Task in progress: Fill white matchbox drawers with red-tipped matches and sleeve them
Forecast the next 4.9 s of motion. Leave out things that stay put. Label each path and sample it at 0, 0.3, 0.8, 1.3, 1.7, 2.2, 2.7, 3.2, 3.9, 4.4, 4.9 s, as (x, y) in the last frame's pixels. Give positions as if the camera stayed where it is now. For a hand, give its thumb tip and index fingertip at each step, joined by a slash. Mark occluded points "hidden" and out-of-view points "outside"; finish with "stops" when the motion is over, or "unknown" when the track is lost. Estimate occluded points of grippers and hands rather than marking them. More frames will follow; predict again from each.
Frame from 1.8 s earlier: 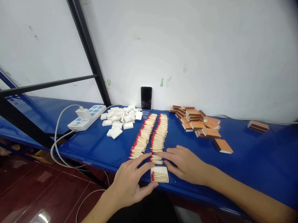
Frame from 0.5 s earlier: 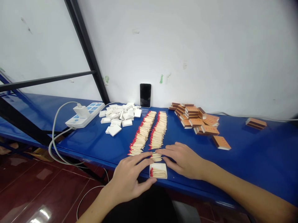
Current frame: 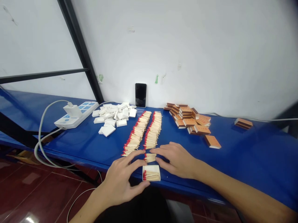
bunch of red-tipped matches: (150, 157) (150, 158) (150, 158) (151, 159) (153, 159) (154, 158) (154, 158) (154, 157) (153, 163) (151, 169) (150, 169)
right hand: (157, 158)/(150, 153) (153, 161)/(150, 155) (152, 160)/(150, 157) (154, 160)/(152, 159) (156, 159)/(155, 160) (157, 159)/(154, 158) (158, 158)/(156, 160) (158, 156)/(158, 159) (156, 162)/(157, 166) (154, 168)/(156, 174) (152, 169)/(155, 176)

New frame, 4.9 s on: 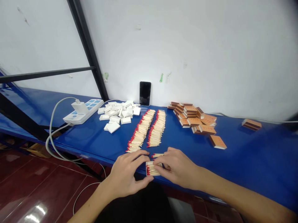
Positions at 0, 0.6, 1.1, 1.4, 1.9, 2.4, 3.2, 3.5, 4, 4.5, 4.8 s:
small bunch of red-tipped matches: (158, 155) (158, 155) (158, 155) (158, 155) (159, 157) (158, 157) (158, 157) (158, 157) (159, 156) (158, 155) (156, 164)
right hand: (156, 166)/(158, 172) (156, 168)/(156, 175) (158, 171)/(151, 170) (161, 157)/(157, 154) (163, 160)/(158, 156) (162, 157)/(161, 158) (162, 157)/(162, 159) (162, 156)/(162, 158) (163, 155)/(162, 156) (161, 155)/(161, 157) (158, 165)/(160, 167)

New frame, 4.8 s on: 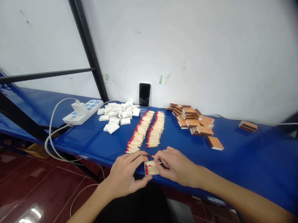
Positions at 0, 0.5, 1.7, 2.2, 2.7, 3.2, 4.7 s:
right hand: (157, 166)/(159, 167) (156, 165)/(156, 167) (156, 162)/(160, 166) (160, 155)/(160, 159) (162, 153)/(163, 155) (162, 155)/(161, 155) (161, 153)/(162, 155)

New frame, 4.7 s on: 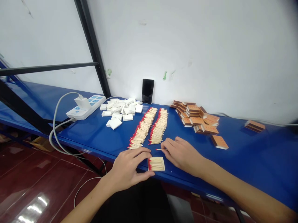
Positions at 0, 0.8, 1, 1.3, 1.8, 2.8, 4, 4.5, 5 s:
red-tipped match: (161, 149) (156, 160) hidden hidden hidden hidden hidden hidden hidden
red-tipped match: hidden hidden hidden hidden hidden hidden hidden (155, 144) (157, 150)
right hand: (164, 150)/(165, 152) (159, 160)/(160, 163) (160, 163)/(161, 166) (162, 166)/(161, 171) (162, 166)/(158, 169) (160, 166)/(157, 171) (164, 151)/(159, 152) (164, 150)/(156, 145) (163, 152)/(157, 149)

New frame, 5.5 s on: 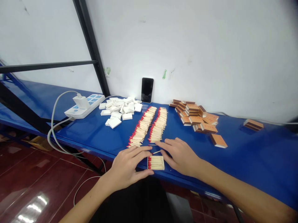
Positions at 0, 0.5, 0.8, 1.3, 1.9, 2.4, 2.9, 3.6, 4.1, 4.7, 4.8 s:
white matchbox drawer: (156, 163) (156, 171) (156, 168) (156, 172) (155, 168) (155, 172) stops
red-tipped match: (155, 143) (154, 145) (154, 147) (155, 149) stops
left hand: (153, 172)/(151, 156) (154, 180)/(153, 163) (153, 176)/(152, 161) (152, 182)/(152, 164) (151, 176)/(151, 160) (151, 180)/(152, 163) stops
right hand: (163, 150)/(156, 145) (164, 151)/(155, 147) (165, 151)/(155, 149) (164, 152)/(156, 151) (164, 153)/(156, 152) (164, 154)/(155, 153) (164, 153)/(156, 154) (160, 151)/(154, 144) (160, 151)/(154, 143) (160, 152)/(155, 147) (160, 152)/(156, 148)

